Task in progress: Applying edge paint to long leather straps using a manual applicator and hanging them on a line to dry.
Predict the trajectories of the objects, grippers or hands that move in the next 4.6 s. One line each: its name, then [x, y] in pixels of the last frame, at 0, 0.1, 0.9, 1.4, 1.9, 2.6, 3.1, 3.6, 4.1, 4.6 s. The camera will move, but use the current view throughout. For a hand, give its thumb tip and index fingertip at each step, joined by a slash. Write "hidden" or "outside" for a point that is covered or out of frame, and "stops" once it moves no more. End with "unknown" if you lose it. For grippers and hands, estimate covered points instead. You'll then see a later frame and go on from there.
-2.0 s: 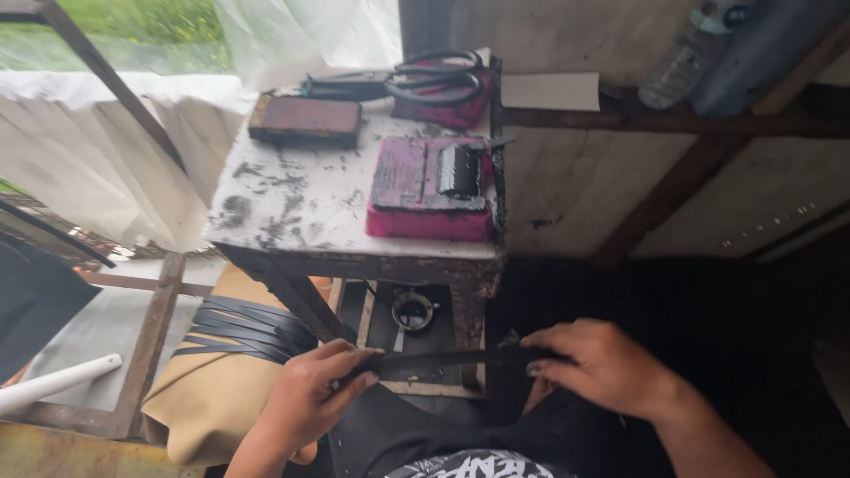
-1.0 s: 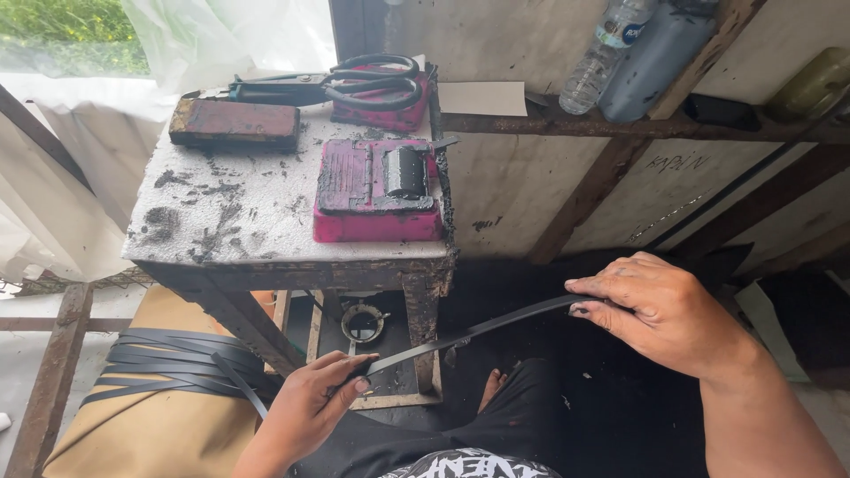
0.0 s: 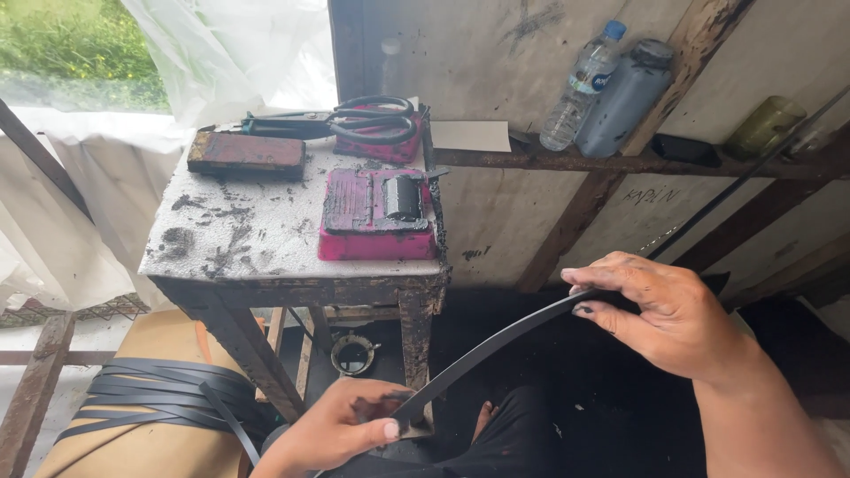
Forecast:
long black leather strap: [438, 385] [448, 386] [362, 343] [183, 240] [204, 168] [235, 184] [310, 186] [386, 188] [430, 188] [420, 181]
left hand: [406, 420]/[427, 415] [408, 406]/[432, 427] [321, 369]/[321, 344] [155, 257]/[143, 237] [173, 174]/[177, 152] [209, 177]/[210, 172] [293, 181]/[285, 188] [365, 187]/[361, 189] [413, 184]/[392, 187] [408, 175]/[397, 180]
right hand: [579, 317]/[571, 277] [578, 315]/[575, 285] [539, 311]/[529, 286] [436, 237]/[421, 222] [407, 176]/[391, 174] [427, 184]/[410, 183] [491, 192]/[479, 185] [560, 194]/[547, 187] [593, 202]/[581, 191] [499, 185]/[477, 177]

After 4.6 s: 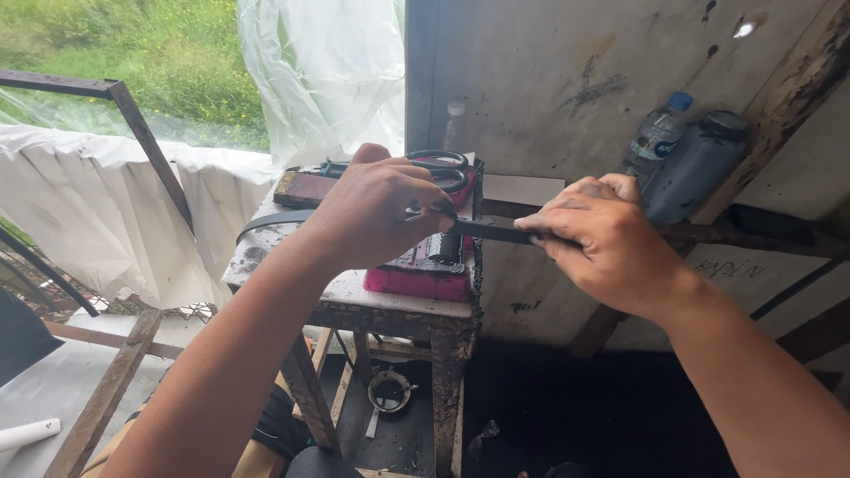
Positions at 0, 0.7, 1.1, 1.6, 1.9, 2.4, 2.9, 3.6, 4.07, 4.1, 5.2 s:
long black leather strap: [465, 228] [335, 221] [357, 225] [431, 233] [466, 238] [486, 241] [490, 250] [484, 258] [355, 219] [353, 219] [450, 237]
left hand: [453, 222]/[444, 225] [312, 219]/[312, 215] [338, 219]/[335, 222] [415, 227]/[412, 230] [447, 233]/[445, 235] [467, 229]/[458, 227] [468, 231]/[454, 234] [469, 239]/[468, 236] [321, 217]/[327, 201] [313, 215]/[318, 199] [415, 230]/[415, 233]
right hand: [541, 239]/[519, 230] [478, 231]/[454, 227] [504, 235]/[478, 234] [577, 244]/[558, 243] [616, 258]/[592, 250] [643, 273]/[610, 267] [621, 278]/[583, 273] [541, 269]/[512, 269] [523, 245]/[500, 235] [520, 244]/[496, 235] [618, 257]/[582, 248]

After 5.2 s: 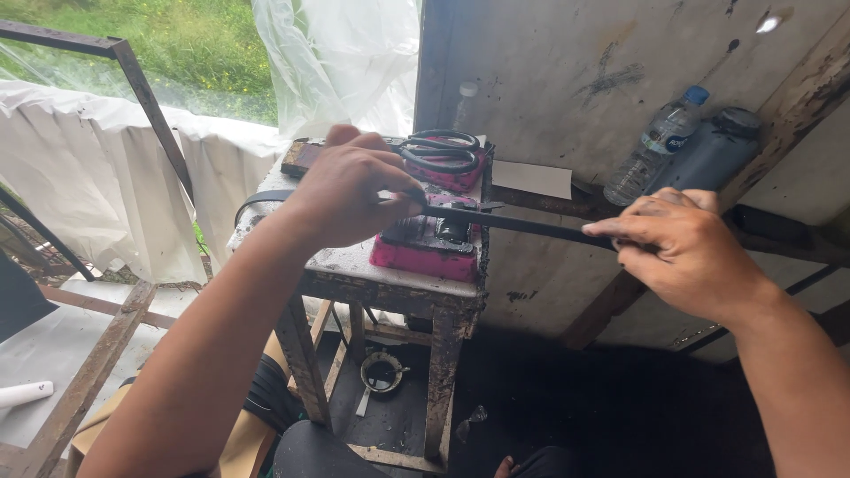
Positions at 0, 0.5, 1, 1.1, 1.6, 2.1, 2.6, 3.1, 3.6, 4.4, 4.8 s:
long black leather strap: [458, 215] [492, 218] [497, 226] [502, 226] [519, 229] [414, 200] [379, 196] [450, 210] [530, 230] [560, 232] [535, 224]
left hand: [425, 206]/[424, 209] [471, 209]/[465, 211] [474, 216]/[475, 211] [478, 217]/[473, 212] [499, 215]/[503, 205] [341, 195]/[352, 177] [302, 188]/[307, 177] [379, 198]/[366, 204] [457, 209]/[453, 212] [495, 205]/[491, 203] [476, 204]/[478, 199]
right hand: [625, 245]/[589, 234] [658, 258]/[628, 246] [641, 277]/[614, 276] [641, 277]/[609, 284] [573, 227]/[540, 228] [523, 212]/[507, 210] [490, 207]/[469, 205] [567, 231]/[536, 222] [644, 257]/[617, 241] [639, 253]/[599, 265] [565, 223]/[546, 215]

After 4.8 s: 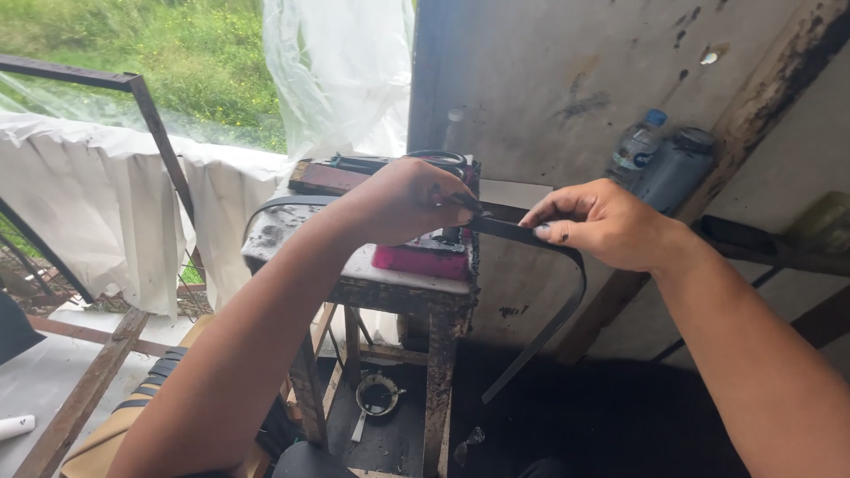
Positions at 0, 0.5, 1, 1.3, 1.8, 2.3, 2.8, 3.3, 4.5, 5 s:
long black leather strap: [518, 234] [450, 214] [446, 222] [491, 230] [569, 246] [584, 253] [564, 247] [551, 243] [457, 220] [501, 228]
left hand: [465, 216]/[467, 213] [314, 198]/[316, 184] [311, 201]/[310, 198] [361, 209]/[358, 212] [444, 225]/[440, 226] [458, 219]/[447, 226] [463, 213]/[458, 214] [473, 220]/[467, 219] [292, 199]/[292, 192] [350, 209]/[346, 218]
right hand: [545, 233]/[528, 227] [500, 217]/[489, 210] [497, 225]/[483, 225] [547, 238]/[528, 232] [630, 257]/[612, 249] [639, 259]/[620, 258] [605, 248]/[577, 266] [559, 234]/[541, 241] [489, 221]/[472, 220] [545, 236]/[516, 225]

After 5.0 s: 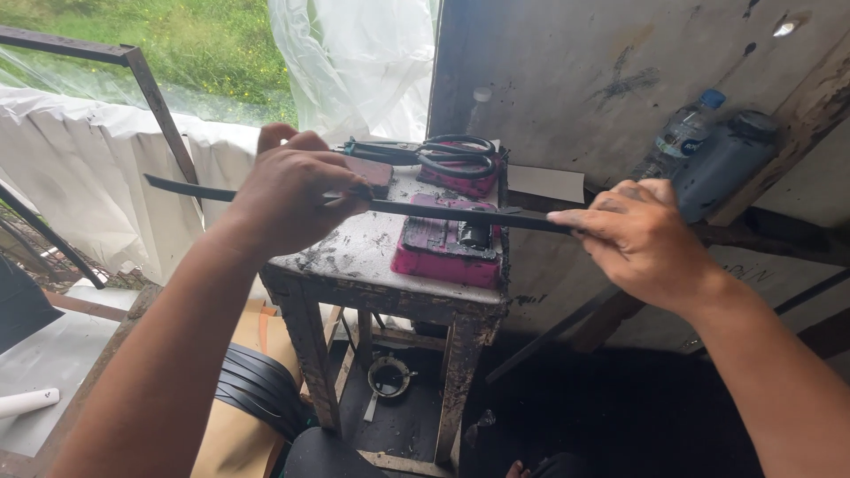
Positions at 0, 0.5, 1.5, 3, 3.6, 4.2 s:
long black leather strap: [538, 224] [643, 249] [629, 274] [638, 264] [635, 248] [655, 283]
left hand: [370, 200]/[365, 210] [477, 222]/[469, 219] [582, 195]/[565, 192] [326, 286]/[316, 223] [358, 229]/[376, 214] [329, 198]/[336, 201]
right hand: [585, 232]/[555, 220] [684, 264]/[660, 247] [648, 298]/[628, 295] [660, 267]/[628, 249] [658, 248]/[630, 228] [621, 240]/[586, 230]

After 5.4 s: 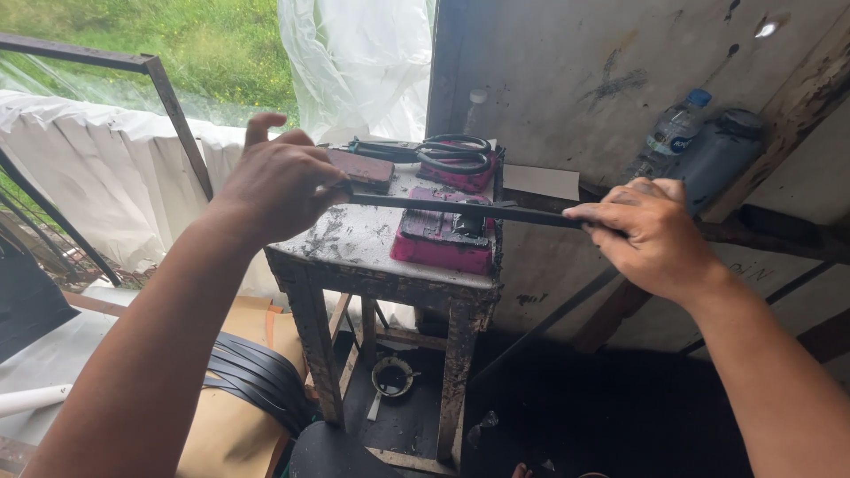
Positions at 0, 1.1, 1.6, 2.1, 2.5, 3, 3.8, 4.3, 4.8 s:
long black leather strap: [564, 220] [715, 244] [749, 242] [663, 231] [590, 220] [568, 222] [730, 264] outside [775, 269]
left hand: [352, 197]/[341, 202] [490, 207]/[486, 192] [508, 203]/[504, 194] [438, 182]/[435, 198] [367, 175]/[363, 192] [347, 193]/[345, 200] [499, 214]/[492, 209] [577, 246]/[567, 242] [616, 326]/[617, 326]
right hand: [593, 227]/[569, 218] [754, 247]/[742, 239] [789, 239]/[774, 231] [698, 240]/[683, 226] [616, 230]/[600, 217] [593, 230]/[577, 218] [758, 267]/[745, 256] outside/[841, 287] [759, 301]/[757, 281]

